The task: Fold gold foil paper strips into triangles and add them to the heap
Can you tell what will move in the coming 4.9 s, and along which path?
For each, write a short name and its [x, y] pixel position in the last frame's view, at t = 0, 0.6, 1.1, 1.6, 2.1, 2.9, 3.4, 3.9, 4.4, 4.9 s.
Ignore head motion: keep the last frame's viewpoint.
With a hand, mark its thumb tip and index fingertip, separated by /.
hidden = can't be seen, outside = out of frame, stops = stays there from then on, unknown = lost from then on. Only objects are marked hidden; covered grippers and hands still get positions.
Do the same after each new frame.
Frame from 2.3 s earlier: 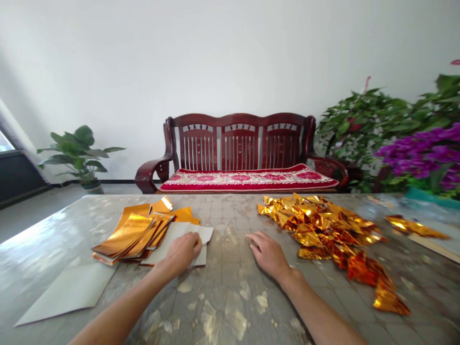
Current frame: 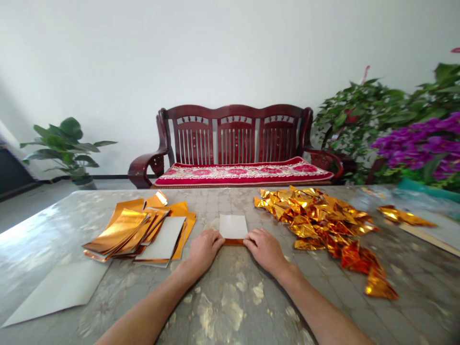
gold foil paper sheet with white back: [234, 230] [233, 231] [233, 231] [233, 231] [233, 231] [233, 230] [232, 230] [232, 230] [232, 230] [223, 241]
left hand: [223, 238]/[220, 246] [222, 239]/[217, 246] [221, 241]/[217, 246] [221, 241]/[217, 245] [221, 241]/[217, 244] [222, 242]/[231, 237] [230, 254]/[235, 249] [228, 257]/[234, 250] [220, 256]/[225, 253] [232, 267]/[239, 264]
right hand: [245, 240]/[246, 244] [246, 240]/[246, 244] [246, 241]/[246, 243] [246, 241]/[246, 243] [246, 240]/[246, 242] [247, 240]/[245, 237] [247, 239]/[246, 235] [238, 254]/[232, 242] [241, 262]/[238, 239] [249, 239]/[253, 227]

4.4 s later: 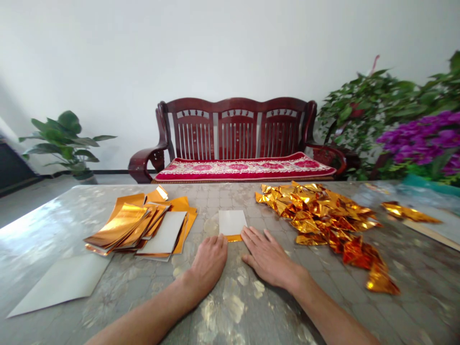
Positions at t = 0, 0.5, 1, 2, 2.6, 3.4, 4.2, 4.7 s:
gold foil paper sheet with white back: [233, 225] [224, 235] [227, 244] [239, 225] stops
left hand: [221, 251]/[226, 248] [233, 261]/[241, 259] [224, 245]/[236, 246] [225, 235]/[234, 229] [228, 239]/[228, 244] [225, 233]/[218, 241] [226, 234]/[227, 230] [229, 245]/[233, 244]
right hand: [242, 256]/[239, 234] [251, 233]/[254, 222] [243, 241]/[239, 231] [255, 231]/[248, 230] [246, 240]/[246, 242] [246, 233]/[245, 236] [245, 233]/[245, 232] [245, 244]/[240, 241]

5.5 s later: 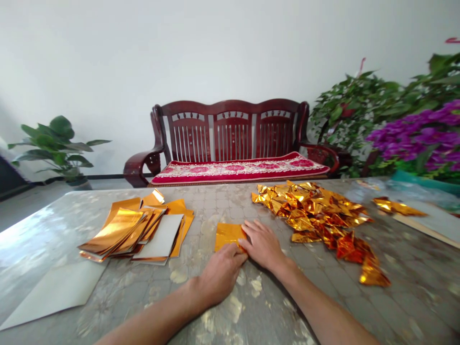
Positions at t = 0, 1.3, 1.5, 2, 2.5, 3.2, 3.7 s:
gold foil paper sheet with white back: [230, 238] [223, 259] [227, 254] [236, 227] [234, 230] stops
left hand: [241, 263]/[246, 267] [221, 234]/[220, 236] [224, 229]/[221, 231] [228, 234]/[232, 234] [226, 240]/[226, 247] [224, 233]/[220, 240] [224, 233]/[217, 237]
right hand: [243, 238]/[241, 227] [234, 251]/[230, 231] [234, 247]/[235, 242] [245, 233]/[237, 229] [241, 241]/[238, 242] [243, 234]/[240, 235] [243, 235]/[242, 234]

